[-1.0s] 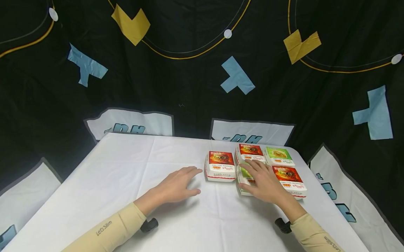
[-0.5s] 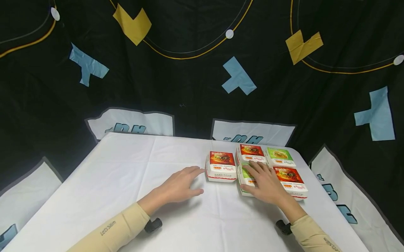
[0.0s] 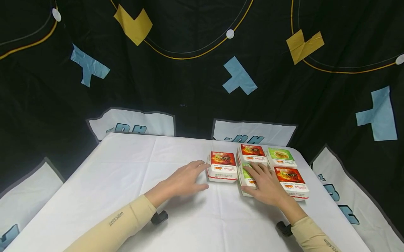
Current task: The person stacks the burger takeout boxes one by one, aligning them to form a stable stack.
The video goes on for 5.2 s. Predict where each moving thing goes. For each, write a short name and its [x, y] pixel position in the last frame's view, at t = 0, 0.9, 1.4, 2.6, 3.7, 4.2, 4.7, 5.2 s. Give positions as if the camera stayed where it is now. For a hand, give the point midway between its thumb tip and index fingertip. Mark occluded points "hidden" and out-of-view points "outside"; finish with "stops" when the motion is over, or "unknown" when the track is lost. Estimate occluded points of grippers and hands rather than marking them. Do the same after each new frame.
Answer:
red and white burger box: [222, 167] [222, 167] [223, 167] [220, 168] [211, 168] [203, 167] [199, 168] [196, 168]
left hand: [204, 174] [213, 166] [217, 167] [213, 166] [203, 167] [196, 167] [192, 166] [189, 166]

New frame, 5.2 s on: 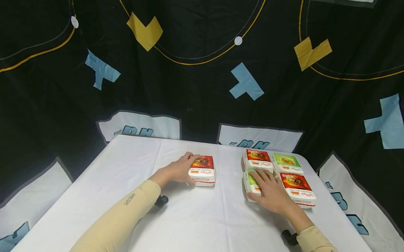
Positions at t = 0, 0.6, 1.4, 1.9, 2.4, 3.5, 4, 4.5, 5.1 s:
green and white burger box: [260, 185] [260, 185] [258, 186] [250, 183] [242, 177] [229, 165] [225, 162] [222, 160] [219, 159]

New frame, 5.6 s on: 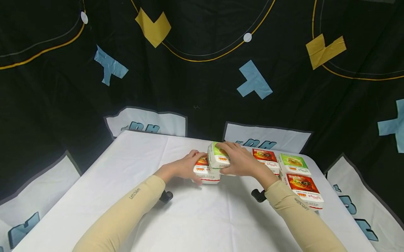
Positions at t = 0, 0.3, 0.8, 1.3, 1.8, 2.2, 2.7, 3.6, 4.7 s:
green and white burger box: [223, 157] [221, 157] [218, 156] [215, 156] [213, 156] [210, 157] [208, 156] stops
left hand: [201, 167] [199, 165] [197, 164] [197, 164] [198, 165] [200, 167] [199, 165] [197, 163] [195, 162]
right hand: [213, 158] [212, 157] [209, 157] [206, 158] [207, 159] [205, 158] [203, 158] [200, 157] [200, 158]

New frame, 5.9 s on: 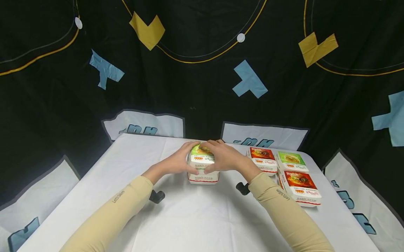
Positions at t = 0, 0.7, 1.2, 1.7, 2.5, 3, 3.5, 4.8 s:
right hand: [197, 158] [200, 159] [212, 161] [229, 166] [255, 175] [266, 179] [272, 182] [282, 188]

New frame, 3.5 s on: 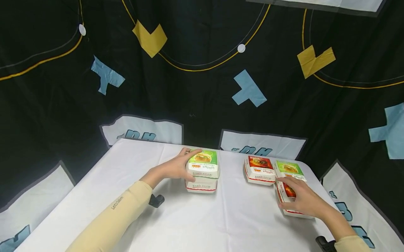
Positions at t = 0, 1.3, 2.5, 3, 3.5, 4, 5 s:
red and white burger box: [296, 198] [295, 199] [294, 201] [285, 198] [277, 193] [270, 189] [260, 178]
right hand: [271, 191] [281, 197] [280, 199] [274, 197] [266, 191] [260, 187] [249, 175]

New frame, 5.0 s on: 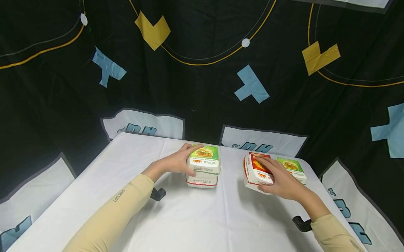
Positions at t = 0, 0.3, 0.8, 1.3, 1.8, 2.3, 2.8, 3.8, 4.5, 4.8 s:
red and white burger box: [261, 174] [257, 171] [252, 168] [246, 164] [241, 159] [236, 154] [232, 151] [223, 148] [216, 144] [214, 144]
right hand: [250, 172] [247, 168] [242, 165] [237, 162] [232, 157] [227, 153] [223, 150] [215, 147] [209, 144] [207, 144]

